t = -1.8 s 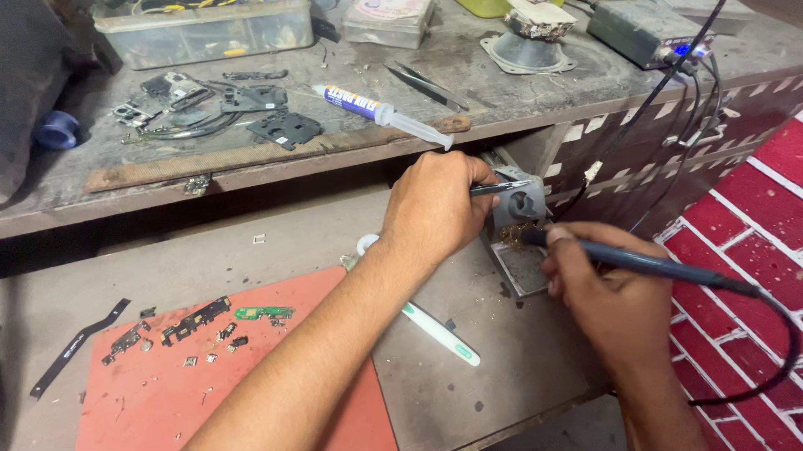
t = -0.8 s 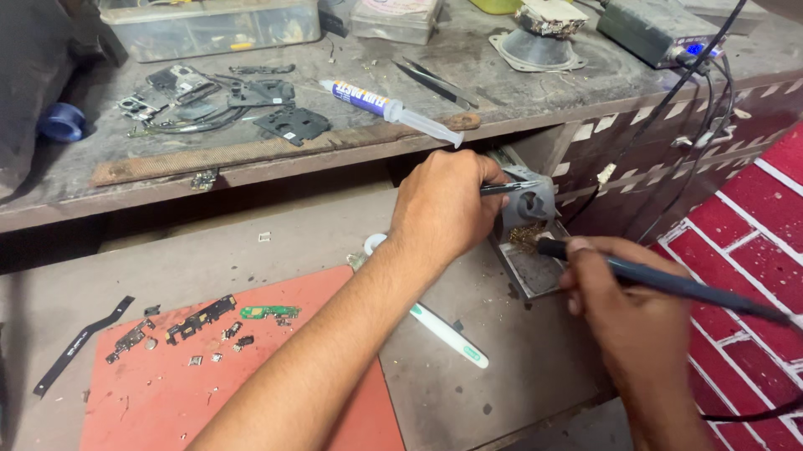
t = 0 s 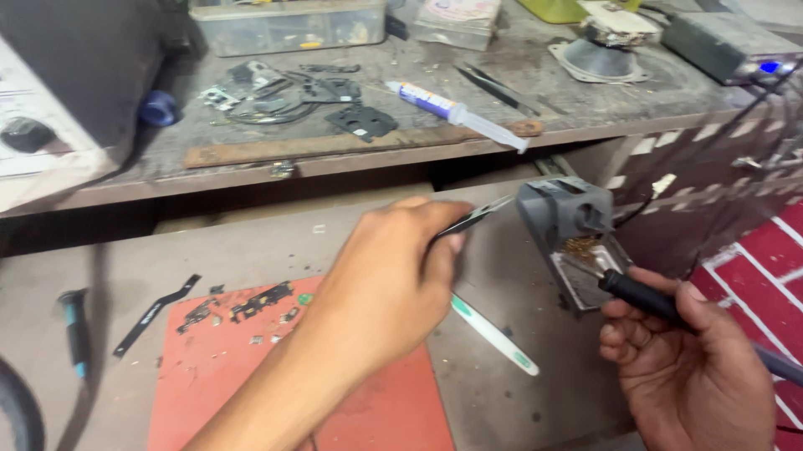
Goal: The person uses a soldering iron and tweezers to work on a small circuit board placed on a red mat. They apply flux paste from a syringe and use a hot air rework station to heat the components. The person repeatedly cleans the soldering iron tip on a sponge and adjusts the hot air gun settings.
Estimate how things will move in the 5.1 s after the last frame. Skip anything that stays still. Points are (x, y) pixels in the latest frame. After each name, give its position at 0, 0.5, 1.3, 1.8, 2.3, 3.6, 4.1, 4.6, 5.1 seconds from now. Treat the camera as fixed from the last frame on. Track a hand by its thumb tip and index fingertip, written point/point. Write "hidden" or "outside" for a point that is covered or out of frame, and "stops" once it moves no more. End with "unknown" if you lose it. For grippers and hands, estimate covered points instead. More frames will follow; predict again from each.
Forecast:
soldering iron with dark blue handle: (678, 311) (620, 333) (511, 357) (529, 358) (594, 312) (591, 310) (592, 310) (580, 343) (519, 372)
black metal tweezers: (462, 222) (351, 329) (273, 375) (269, 355) (359, 262) (346, 247) (345, 246) (305, 287) (312, 338)
left hand: (449, 238)/(469, 205) (346, 353)/(343, 327) (289, 389)/(287, 380) (299, 373)/(295, 362) (382, 283)/(383, 272) (377, 266)/(376, 252) (376, 265)/(375, 250) (338, 312)/(336, 297) (343, 351)/(344, 342)
right hand: (696, 293)/(637, 276) (599, 316)/(583, 313) (457, 349)/(451, 331) (470, 349)/(469, 328) (545, 301)/(538, 294) (525, 299)/(521, 292) (525, 301)/(522, 295) (516, 338)/(510, 313) (456, 370)/(457, 345)

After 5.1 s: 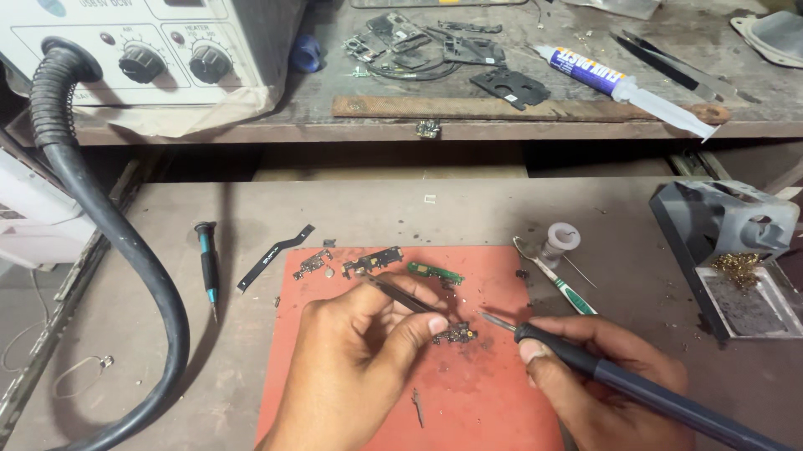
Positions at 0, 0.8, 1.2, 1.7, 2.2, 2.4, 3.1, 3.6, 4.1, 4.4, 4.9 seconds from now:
soldering iron with dark blue handle: (612, 375) (604, 394) (584, 394) (586, 392) (582, 391) (583, 392) (583, 391) (584, 391) (585, 393) (587, 398) (587, 400)
black metal tweezers: (406, 298) (403, 304) (398, 301) (397, 302) (395, 305) stops
left hand: (436, 317)/(438, 308) (429, 320)/(429, 320) (425, 319)/(427, 314) (424, 322)/(426, 316) stops
right hand: (538, 360)/(541, 335) (528, 378)/(536, 351) (515, 377)/(511, 344) (511, 377)/(510, 342) (507, 377)/(507, 344) (508, 377)/(508, 341) (509, 379)/(510, 345) (511, 379)/(509, 345) (510, 379)/(508, 345) (514, 384)/(511, 354) (514, 385)/(511, 356)

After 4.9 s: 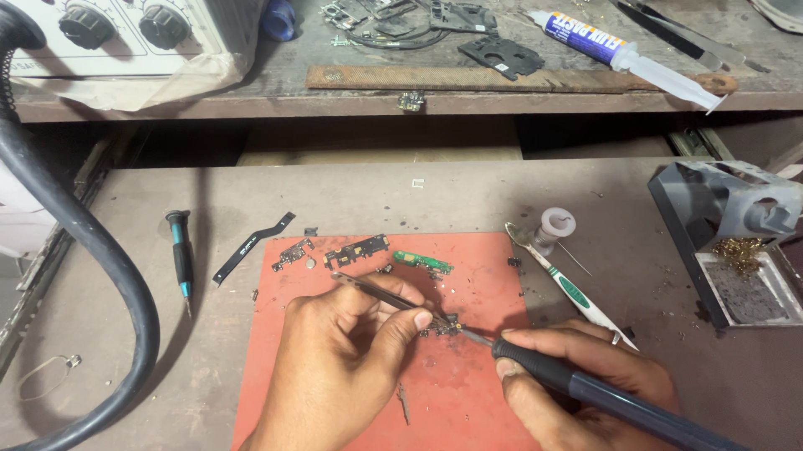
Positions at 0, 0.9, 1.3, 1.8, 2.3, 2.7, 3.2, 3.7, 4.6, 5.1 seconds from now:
soldering iron with dark blue handle: (587, 390) (587, 386) (587, 387) (587, 387) (587, 387) (587, 387) (587, 386) (581, 400) (562, 403) (553, 407)

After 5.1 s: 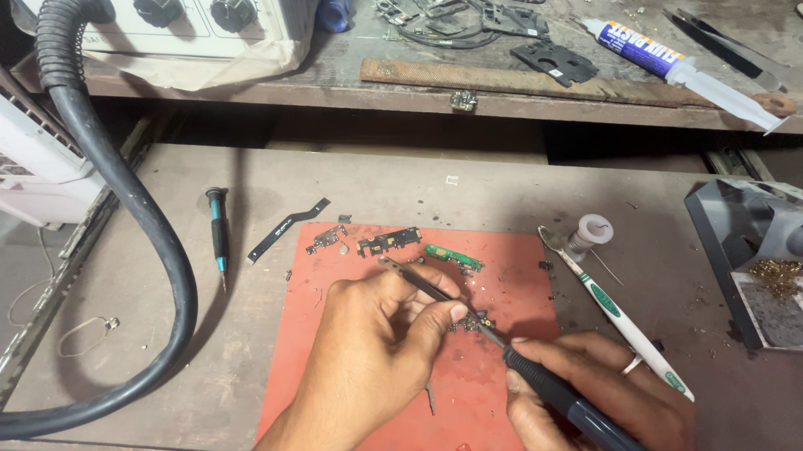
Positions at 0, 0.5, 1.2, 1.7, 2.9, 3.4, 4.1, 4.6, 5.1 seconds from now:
soldering iron with dark blue handle: (581, 415) (558, 417) (582, 393) (625, 386) (646, 379) stops
black metal tweezers: (429, 288) (429, 290) (427, 289) (433, 290) (427, 293) (405, 263) (439, 290) (400, 264) (411, 291)
left hand: (451, 308)/(449, 305) (451, 308)/(451, 304) (450, 306)/(450, 306) (451, 308)/(454, 305) (453, 312)/(458, 310) (434, 283)/(437, 280) (454, 309)/(458, 308) (420, 269)/(419, 261) (435, 307)/(434, 295)
right hand: (525, 385)/(528, 348) (515, 389)/(522, 352) (516, 373)/(522, 336) (552, 365)/(562, 336) (562, 355)/(561, 328) (566, 354)/(575, 326) (562, 356)/(563, 328) stops

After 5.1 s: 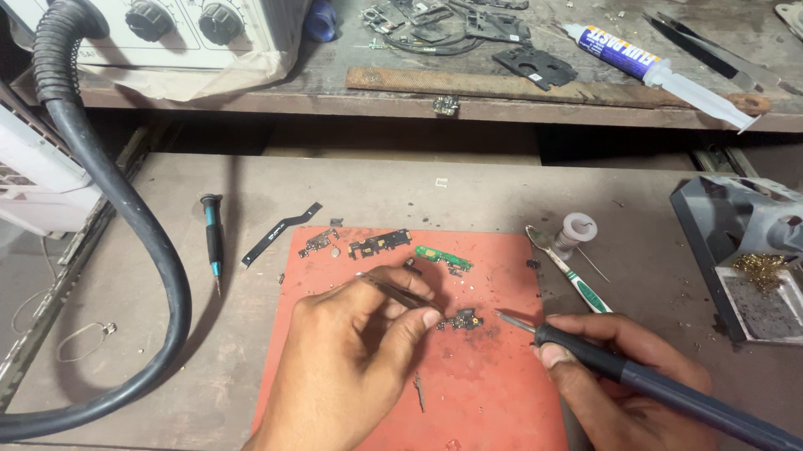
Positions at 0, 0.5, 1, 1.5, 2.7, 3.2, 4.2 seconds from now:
soldering iron with dark blue handle: (636, 377) (638, 375) (637, 374) (636, 376) (655, 376) (657, 377) (650, 378)
black metal tweezers: (403, 297) (404, 311) (429, 324) (470, 320) (486, 275) (437, 265) (429, 285)
small black circuit board: (460, 321) (467, 322) (469, 321) hidden hidden (471, 324) (476, 329)
left hand: (427, 312)/(425, 299) (430, 337)/(432, 325) (438, 346)/(439, 328) (471, 346)/(472, 332) (486, 309)/(459, 307) (448, 297)/(449, 278) (443, 309)/(447, 301)
right hand: (552, 357)/(560, 331) (555, 358)/(556, 330) (553, 357)/(556, 329) (552, 357)/(559, 330) (572, 349)/(569, 324) (574, 350)/(574, 326) (566, 358)/(566, 331)

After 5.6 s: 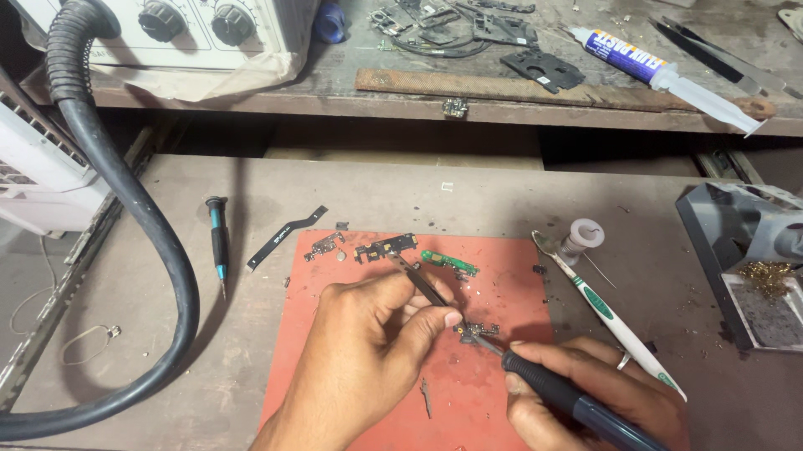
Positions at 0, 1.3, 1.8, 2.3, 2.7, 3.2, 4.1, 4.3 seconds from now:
right hand: (522, 388)/(523, 351) (524, 380)/(528, 350) (521, 382)/(527, 350) (519, 378)/(524, 349) (524, 387)/(527, 354) (520, 376)/(527, 345) (511, 376)/(515, 366) (510, 375)/(513, 375)

